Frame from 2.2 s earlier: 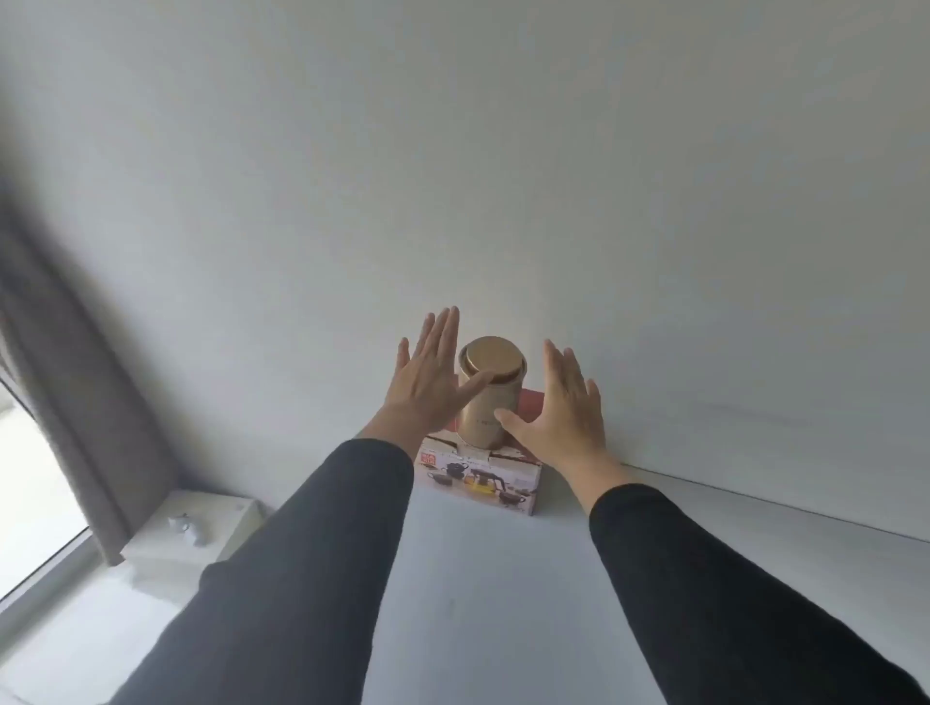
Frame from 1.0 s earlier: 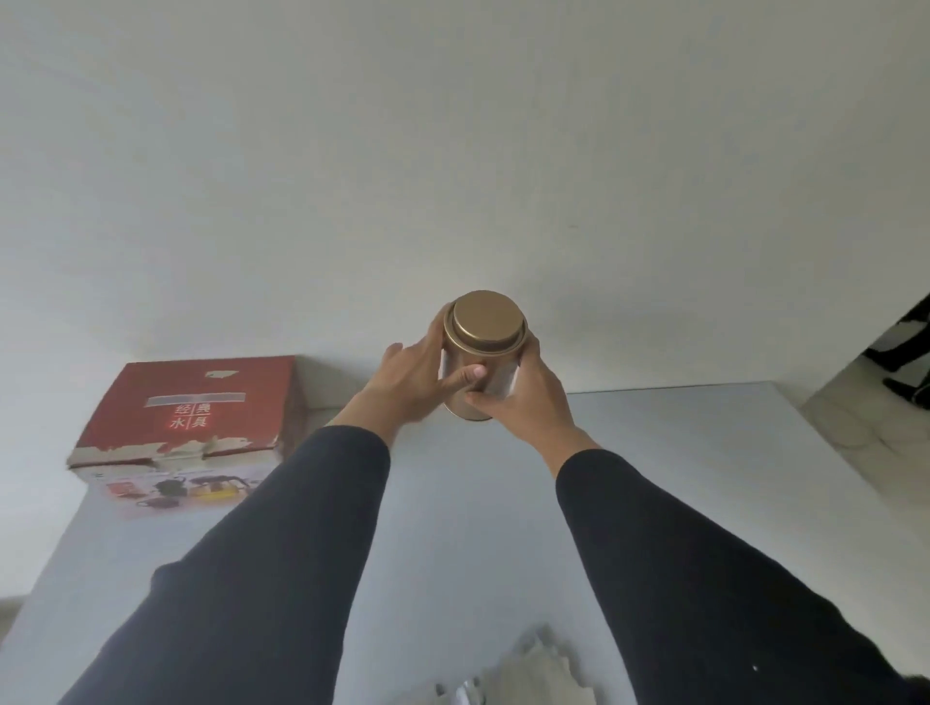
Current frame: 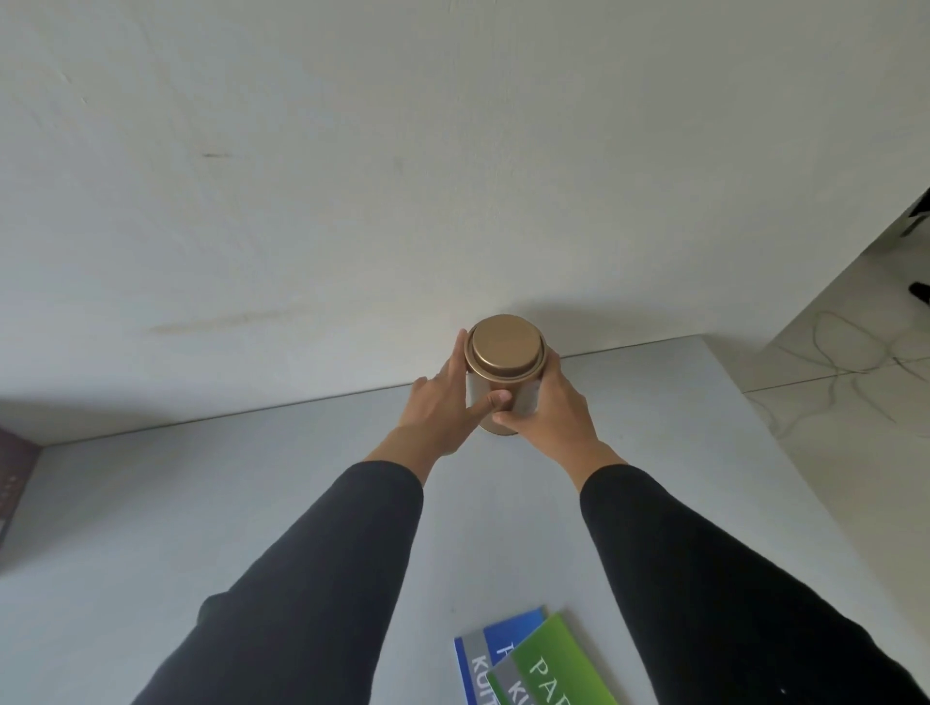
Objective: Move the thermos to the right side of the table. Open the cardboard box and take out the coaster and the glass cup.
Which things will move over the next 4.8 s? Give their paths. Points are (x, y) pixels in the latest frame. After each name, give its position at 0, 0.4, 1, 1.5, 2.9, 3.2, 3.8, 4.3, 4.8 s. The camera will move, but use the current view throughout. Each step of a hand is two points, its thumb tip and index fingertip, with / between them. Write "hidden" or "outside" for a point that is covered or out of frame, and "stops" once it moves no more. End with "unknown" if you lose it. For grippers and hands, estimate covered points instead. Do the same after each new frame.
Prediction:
red-lidded cardboard box: (12, 480) (12, 480) (12, 480) (12, 480) outside outside outside outside outside
left hand: (508, 390)/(465, 325) (519, 388)/(479, 325) (398, 406)/(350, 341) outside outside outside outside outside outside
right hand: (492, 410)/(532, 349) (501, 408)/(542, 352) (438, 440)/(500, 385) outside/(54, 473) outside outside outside outside outside

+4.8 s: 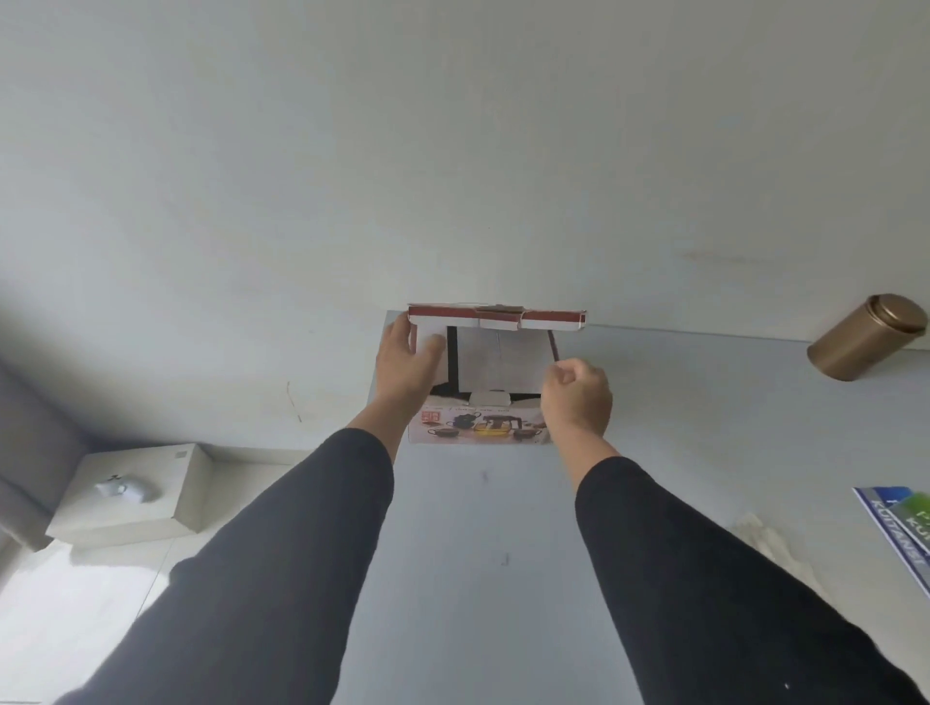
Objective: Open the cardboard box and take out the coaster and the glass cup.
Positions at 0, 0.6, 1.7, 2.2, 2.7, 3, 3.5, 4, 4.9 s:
round wooden coaster: hidden hidden hidden hidden hidden hidden (469, 389) (471, 390) (646, 334)
round wooden coaster: hidden hidden (521, 356) (521, 356) (512, 355) (510, 354) (511, 353) (513, 351) (748, 333)
left hand: (436, 336)/(424, 312) (446, 306)/(440, 277) (444, 365)/(425, 342) (492, 399)/(437, 337) (473, 386)/(476, 356) (466, 379)/(464, 375) (460, 386)/(466, 379) (462, 380)/(465, 374) (633, 313)/(613, 329)
right hand: (560, 370)/(555, 368) (526, 309)/(531, 296) (566, 336)/(566, 324) (553, 383)/(571, 364) (492, 386)/(511, 326) (494, 385)/(510, 322) (496, 383)/(510, 318) (498, 381)/(512, 317) (717, 354)/(755, 299)

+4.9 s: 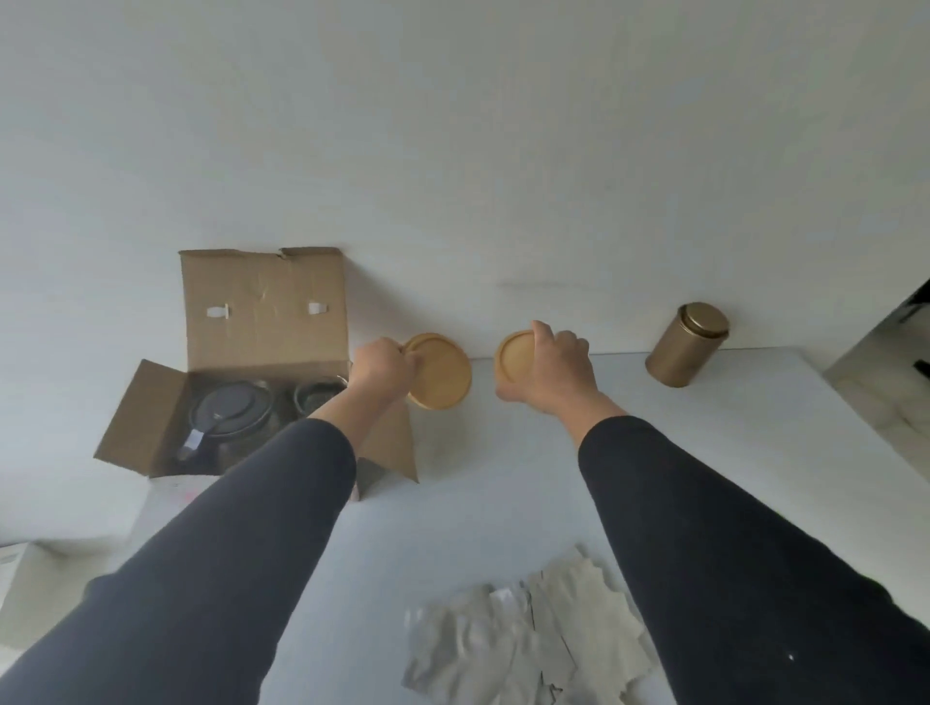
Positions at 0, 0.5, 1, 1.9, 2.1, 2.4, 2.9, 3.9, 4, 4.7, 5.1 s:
round wooden coaster: (436, 372) (513, 396) (512, 391) stops
round wooden coaster: (525, 362) (580, 386) (569, 383) stops
glass cup with black handle: hidden (314, 440) (314, 440) (314, 440) (314, 440) (314, 440) (314, 440) (314, 440) (311, 440) (298, 435) (294, 394)
left hand: (415, 352)/(404, 370) (498, 378)/(486, 393) (514, 371)/(487, 367) (542, 399)/(493, 350) (530, 389)/(483, 336) (467, 363)/(428, 304) (266, 425)/(243, 427) (260, 488)/(295, 452) (262, 487)/(295, 451) (284, 461)/(252, 458) (265, 459)/(216, 419)
right hand: (495, 387)/(533, 325) (561, 401)/(582, 360) (553, 401)/(565, 358) (551, 398)/(560, 350) (555, 376)/(567, 335) (523, 355)/(535, 309) (334, 407)/(347, 362) (331, 450)/(293, 403) (332, 450)/(286, 409) (317, 459)/(282, 409) (284, 430)/(307, 362)

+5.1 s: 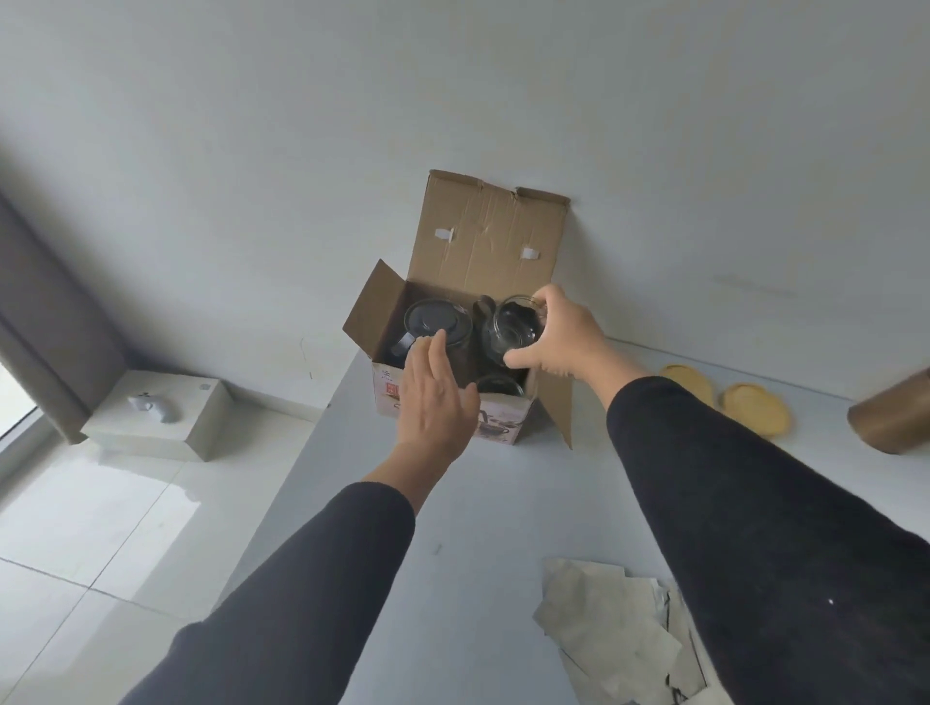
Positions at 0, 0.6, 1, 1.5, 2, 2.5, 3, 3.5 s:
glass cup with black handle: (514, 329) (703, 461) (763, 488) (778, 469) stops
left hand: (471, 378)/(440, 330) (602, 503)/(562, 459) (657, 525)/(596, 447) (652, 527)/(593, 442) (637, 518)/(571, 460) (533, 481)/(461, 439) (544, 483)/(454, 434) (548, 480)/(454, 433)
right hand: (499, 359)/(527, 303) (670, 469)/(722, 451) (737, 497)/(781, 475) (752, 476)/(786, 455) (760, 456)/(830, 426) (577, 369)/(603, 340) (489, 362)/(521, 324) (476, 354)/(517, 317)

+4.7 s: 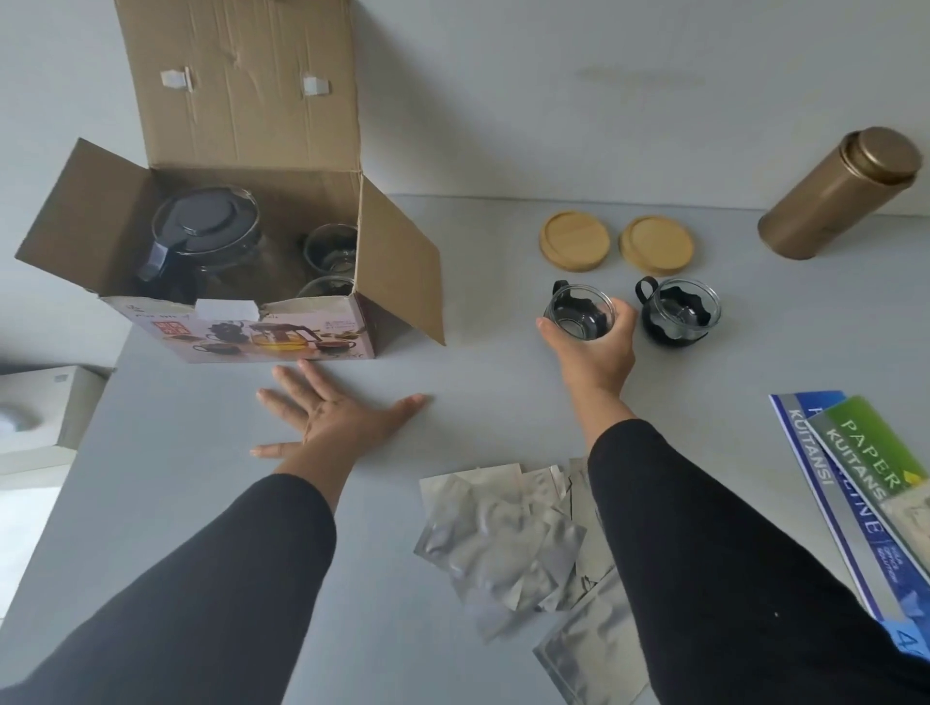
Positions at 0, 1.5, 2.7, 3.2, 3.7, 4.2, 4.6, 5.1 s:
glass cup with black handle: (328, 288) (313, 287) (289, 251) (422, 225) (681, 390) (707, 391) (710, 380) (710, 380)
left hand: (436, 392)/(306, 360) (419, 406)/(292, 366) (425, 404)/(293, 365) (433, 403)/(301, 364) (444, 412)/(313, 366) (432, 415)/(315, 367) (441, 419)/(325, 369) (405, 393)/(265, 376)
right hand: (541, 319)/(595, 304) (345, 283)/(288, 272) (307, 293)/(283, 232) (405, 267)/(443, 198) (653, 412)/(685, 359) (695, 412)/(713, 351) (698, 399)/(737, 324) (369, 262)/(372, 221)

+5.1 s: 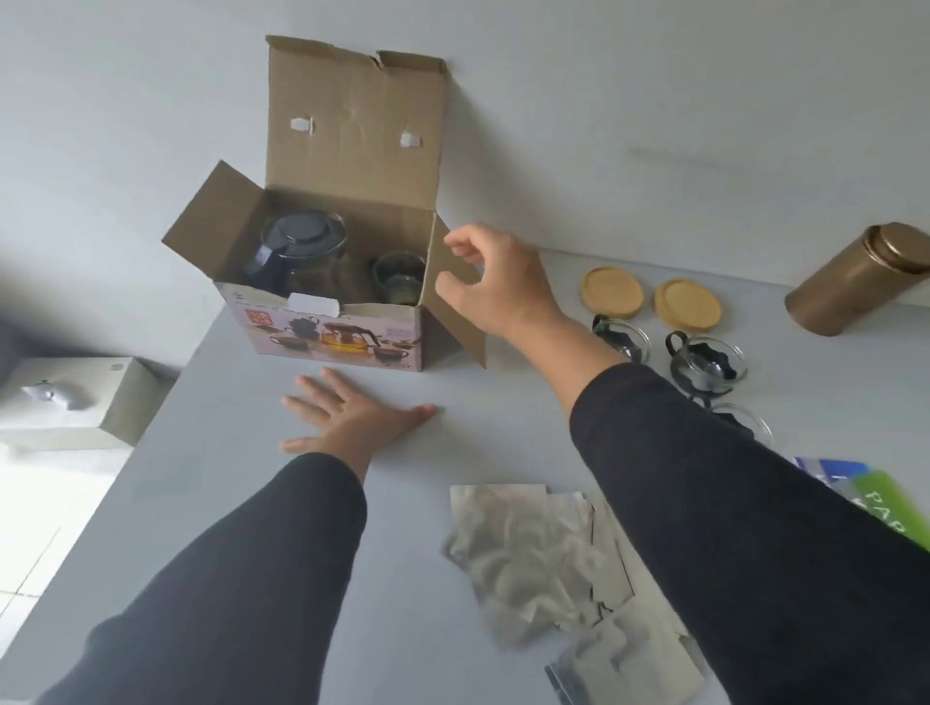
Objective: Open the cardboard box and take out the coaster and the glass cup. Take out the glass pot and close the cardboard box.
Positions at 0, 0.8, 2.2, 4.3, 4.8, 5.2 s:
glass cup with black handle: (400, 276) (389, 278) (603, 410) (636, 413) stops
right hand: (440, 276)/(446, 246) (386, 288)/(410, 250) (569, 417)/(617, 390) unknown

